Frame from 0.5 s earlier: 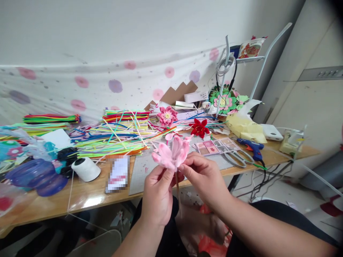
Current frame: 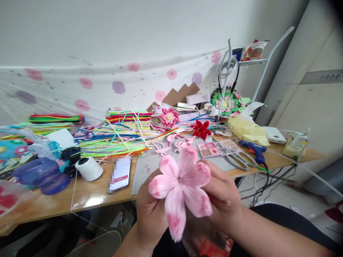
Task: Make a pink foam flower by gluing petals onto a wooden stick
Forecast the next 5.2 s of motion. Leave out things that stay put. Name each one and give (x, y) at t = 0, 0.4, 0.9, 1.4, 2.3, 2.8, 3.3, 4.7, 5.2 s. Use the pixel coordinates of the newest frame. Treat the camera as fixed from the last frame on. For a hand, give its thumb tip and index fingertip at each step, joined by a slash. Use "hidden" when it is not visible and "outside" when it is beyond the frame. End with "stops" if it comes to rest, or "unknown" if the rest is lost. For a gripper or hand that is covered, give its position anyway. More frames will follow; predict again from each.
pink flower on a wooden stick: (180, 187) (180, 183) (179, 175) (175, 170) (150, 185) (159, 205) (172, 190) hidden (177, 194)
left hand: (177, 185)/(171, 192) (179, 186)/(177, 189) (180, 185)/(175, 177) (174, 174)/(174, 175) (174, 181)/(186, 183) unknown
right hand: (190, 186)/(188, 199) (185, 186)/(183, 195) (179, 183)/(180, 179) (181, 177)/(182, 179) (178, 192)/(175, 197) (178, 210)/(173, 229) (180, 203)/(178, 211) unknown

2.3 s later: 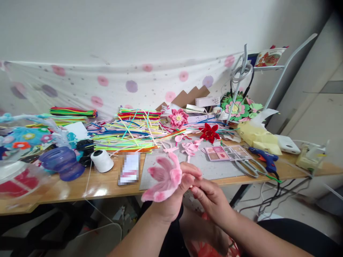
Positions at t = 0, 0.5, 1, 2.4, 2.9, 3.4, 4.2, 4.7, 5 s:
pink flower on a wooden stick: (165, 179) (172, 200) (185, 186) hidden (188, 191) (192, 190) (206, 190) (202, 196) (181, 168)
right hand: (190, 189)/(186, 194) (191, 206)/(185, 223) (191, 200)/(189, 207) unknown

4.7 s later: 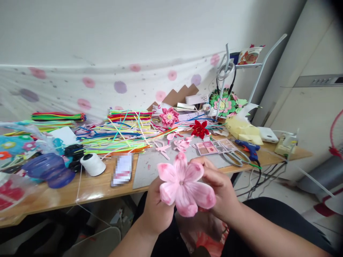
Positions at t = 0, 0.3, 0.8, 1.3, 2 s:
pink flower on a wooden stick: (184, 186) (165, 163) (153, 159) (177, 154) (174, 159)
left hand: (188, 193)/(183, 194) (175, 178)/(176, 178) (163, 176)/(171, 180) (188, 166)/(193, 165) (181, 172)/(177, 169)
right hand: (188, 197)/(187, 185) (187, 198)/(180, 168) (171, 200)/(174, 211) (192, 187)/(197, 189) (191, 160)/(190, 152)

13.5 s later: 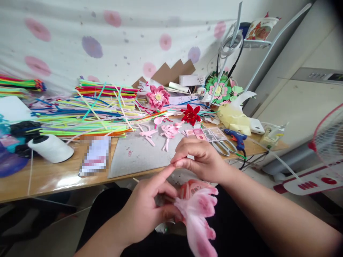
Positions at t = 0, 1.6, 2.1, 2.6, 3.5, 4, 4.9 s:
pink flower on a wooden stick: (197, 216) (166, 185) (164, 192) (154, 178) (155, 180) (155, 189) (152, 151)
right hand: (175, 163)/(176, 167) (166, 190)/(169, 182) (159, 193)/(169, 197) (163, 186)/(164, 186) (162, 180)/(166, 184) (159, 189)/(164, 196) (164, 160)/(162, 164)

